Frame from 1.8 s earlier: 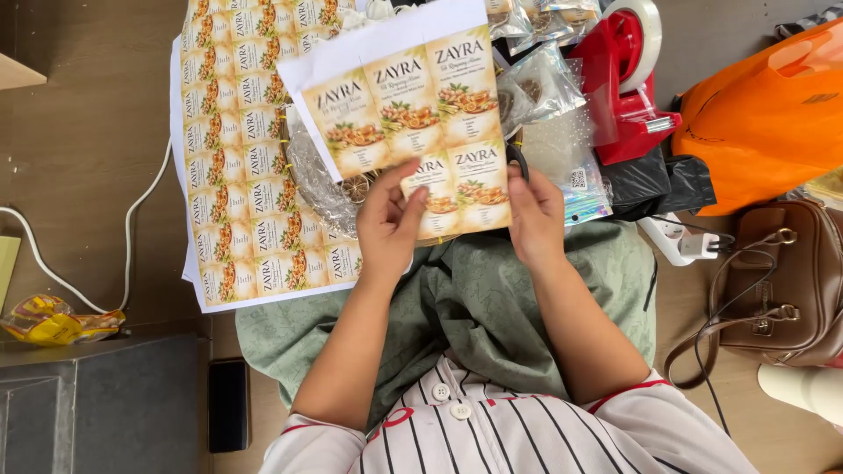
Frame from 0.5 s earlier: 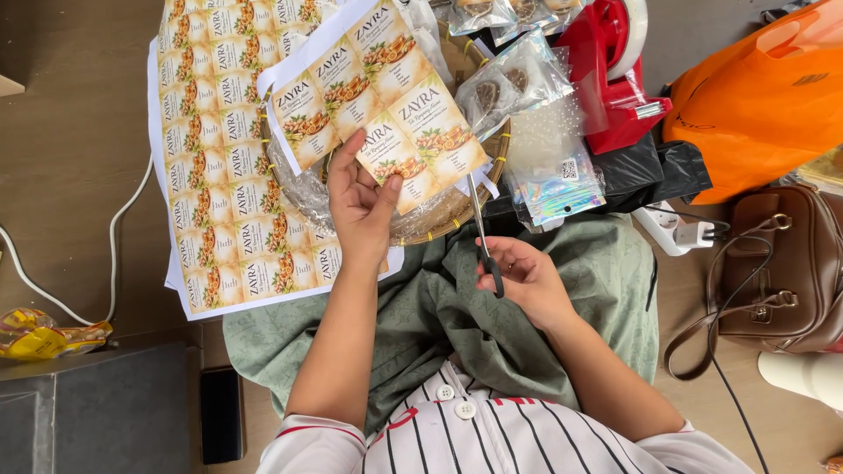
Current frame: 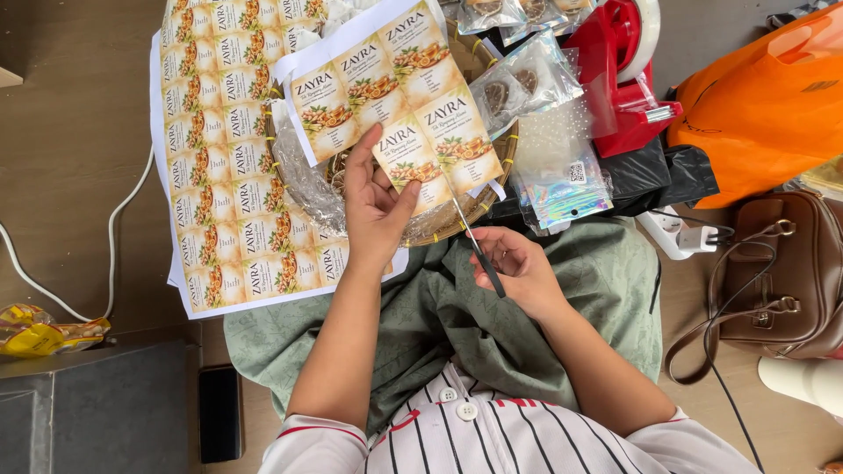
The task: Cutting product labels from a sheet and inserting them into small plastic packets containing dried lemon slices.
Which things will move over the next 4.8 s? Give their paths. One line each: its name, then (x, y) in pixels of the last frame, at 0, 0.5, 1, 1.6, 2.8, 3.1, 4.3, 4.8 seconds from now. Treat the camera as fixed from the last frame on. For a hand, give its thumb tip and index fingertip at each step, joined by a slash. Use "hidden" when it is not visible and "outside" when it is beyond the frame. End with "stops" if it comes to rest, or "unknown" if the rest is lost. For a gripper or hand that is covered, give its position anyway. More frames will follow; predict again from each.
left hand: (406, 185)/(364, 139) (412, 187)/(370, 135) (411, 186)/(370, 133) (410, 184)/(369, 130) (413, 182)/(372, 127) (411, 183)/(370, 128) (386, 170)/(362, 131) (389, 171)/(364, 133)

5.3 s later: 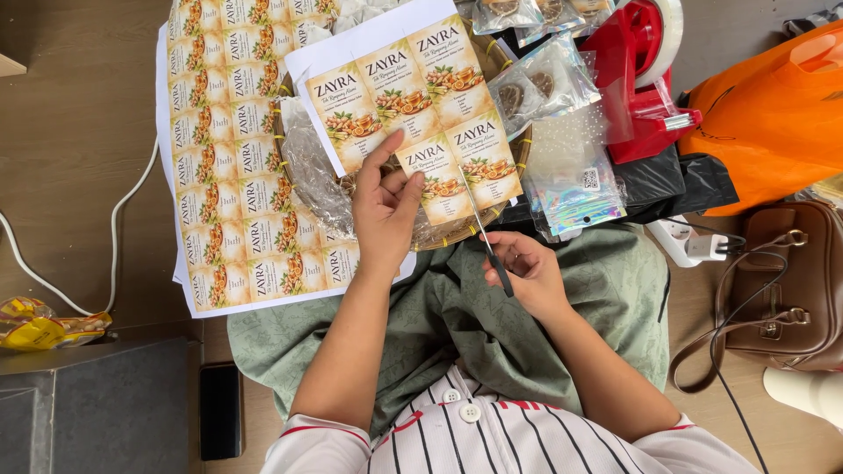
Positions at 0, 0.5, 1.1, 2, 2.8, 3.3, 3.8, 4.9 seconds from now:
partly cut ZAYRA label sheet: (406, 108) (405, 108) (407, 109) (401, 111) (413, 114) (414, 115) (415, 120) (424, 117)

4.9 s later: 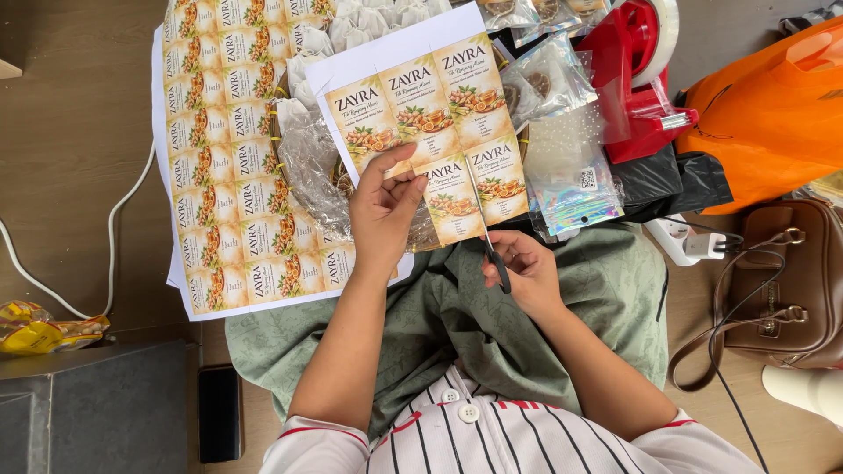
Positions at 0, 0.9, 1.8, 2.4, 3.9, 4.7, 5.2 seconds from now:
partly cut ZAYRA label sheet: (421, 118) (426, 120) (428, 120) (433, 123) (433, 123) (421, 125) (426, 136)
black-handled scissors: (486, 237) (487, 236) (488, 233) (489, 232) (488, 231) (481, 238) (532, 258)
left hand: (418, 178)/(404, 148) (420, 181)/(406, 152) (423, 182)/(409, 153) (430, 189)/(419, 157) (430, 188)/(419, 159) (410, 187)/(402, 158) (402, 185)/(396, 170)
right hand: (483, 269)/(487, 239) (484, 268)/(488, 240) (482, 265)/(488, 237) (484, 263)/(489, 236) (483, 262)/(488, 237) (481, 269)/(482, 243) (539, 289)/(527, 261)

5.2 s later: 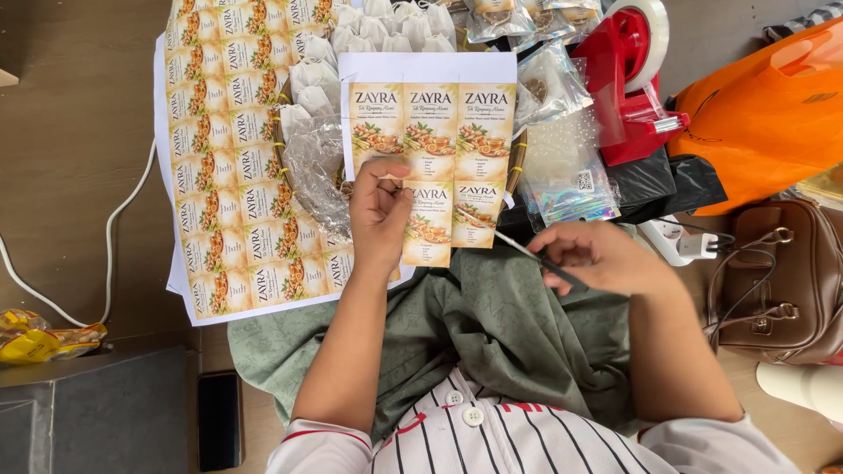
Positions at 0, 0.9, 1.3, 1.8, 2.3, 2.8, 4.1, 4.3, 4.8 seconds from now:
partly cut ZAYRA label sheet: (429, 138) (437, 136) (435, 135) (448, 141) stops
black-handled scissors: (533, 257) (548, 198) (546, 195) (536, 192) stops
left hand: (407, 186)/(401, 171) (416, 190)/(413, 154) (417, 190)/(413, 154) (423, 195)/(423, 158) stops
right hand: (541, 286)/(529, 260) (579, 206)/(553, 199) (570, 211)/(547, 197) (563, 203)/(534, 187) (560, 207)/(531, 189) (560, 206)/(532, 188) (556, 202)/(529, 191) stops

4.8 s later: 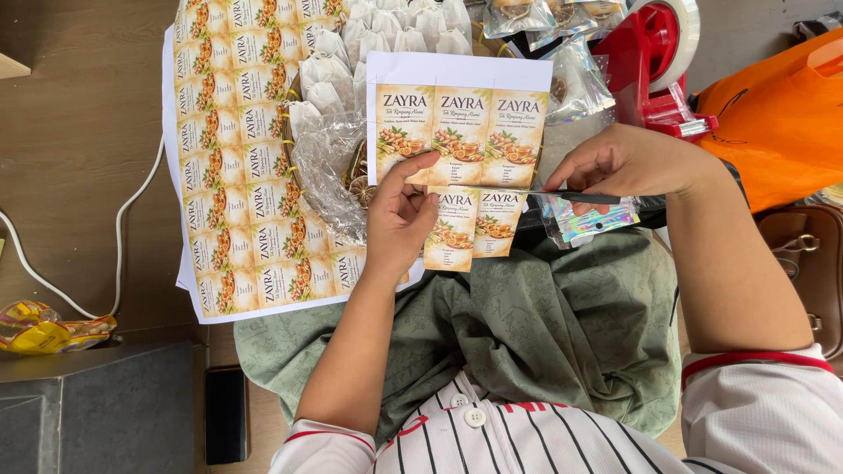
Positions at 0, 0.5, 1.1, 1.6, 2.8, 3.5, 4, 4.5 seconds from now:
partly cut ZAYRA label sheet: (458, 141) (462, 140) (465, 140) (465, 140) (476, 143) (461, 134) (448, 139) (220, 175)
black-handled scissors: (545, 194) (545, 195) (543, 192) (542, 192) (534, 198) (567, 201) (593, 194) (556, 205)
single ZAYRA label: hidden hidden hidden hidden (461, 234) (460, 230) (462, 227) (274, 253)
left hand: (435, 197)/(432, 158) (439, 199)/(438, 161) (441, 199)/(440, 160) (441, 199)/(440, 160) (444, 205)/(446, 165) (446, 202)/(439, 156) (437, 205)/(432, 164) (237, 236)/(206, 192)
right hand: (571, 206)/(544, 194) (571, 208)/(546, 194) (569, 204)/(543, 194) (570, 207)/(543, 194) (560, 217)/(540, 195) (594, 218)/(574, 201) (578, 223)/(598, 202) (548, 227)/(564, 213)

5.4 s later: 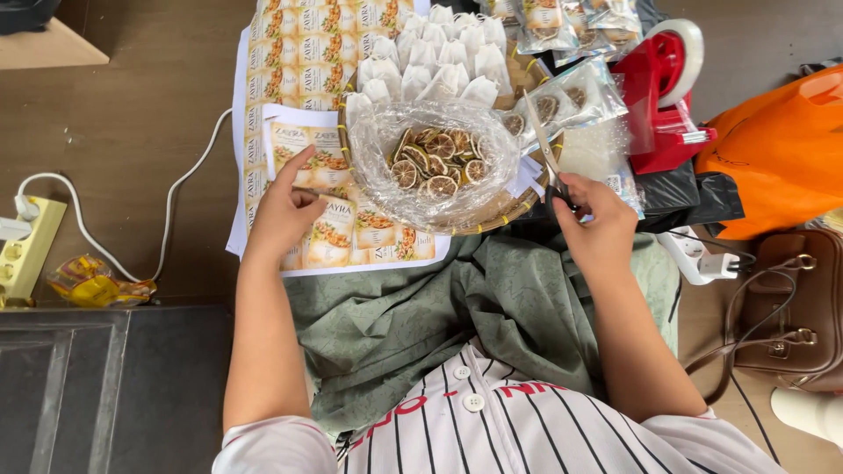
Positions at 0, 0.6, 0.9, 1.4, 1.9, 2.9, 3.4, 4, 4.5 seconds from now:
black-handled scissors: (549, 165) (575, 183) (581, 209) (551, 197) (549, 199) (520, 193) (525, 190) (532, 187) (532, 187)
single ZAYRA label: (329, 233) (300, 267) (305, 273) (355, 272) (416, 297) (418, 300) (464, 245) (628, 111) (683, 114)
left hand: (320, 206)/(311, 152) (290, 241)/(252, 155) (279, 253)/(243, 195) (335, 249)/(323, 197) (416, 275)/(443, 240) (416, 276)/(434, 244) (451, 219)/(453, 173) (541, 159)/(535, 109) (587, 133)/(586, 57)
right hand: (561, 200)/(566, 177) (586, 209)/(583, 188) (602, 231)/(592, 215) (568, 221)/(560, 203) (564, 222)/(559, 204) (531, 201)/(525, 180) (517, 194)/(502, 179) (669, 118)/(678, 113) (701, 138)/(712, 143)

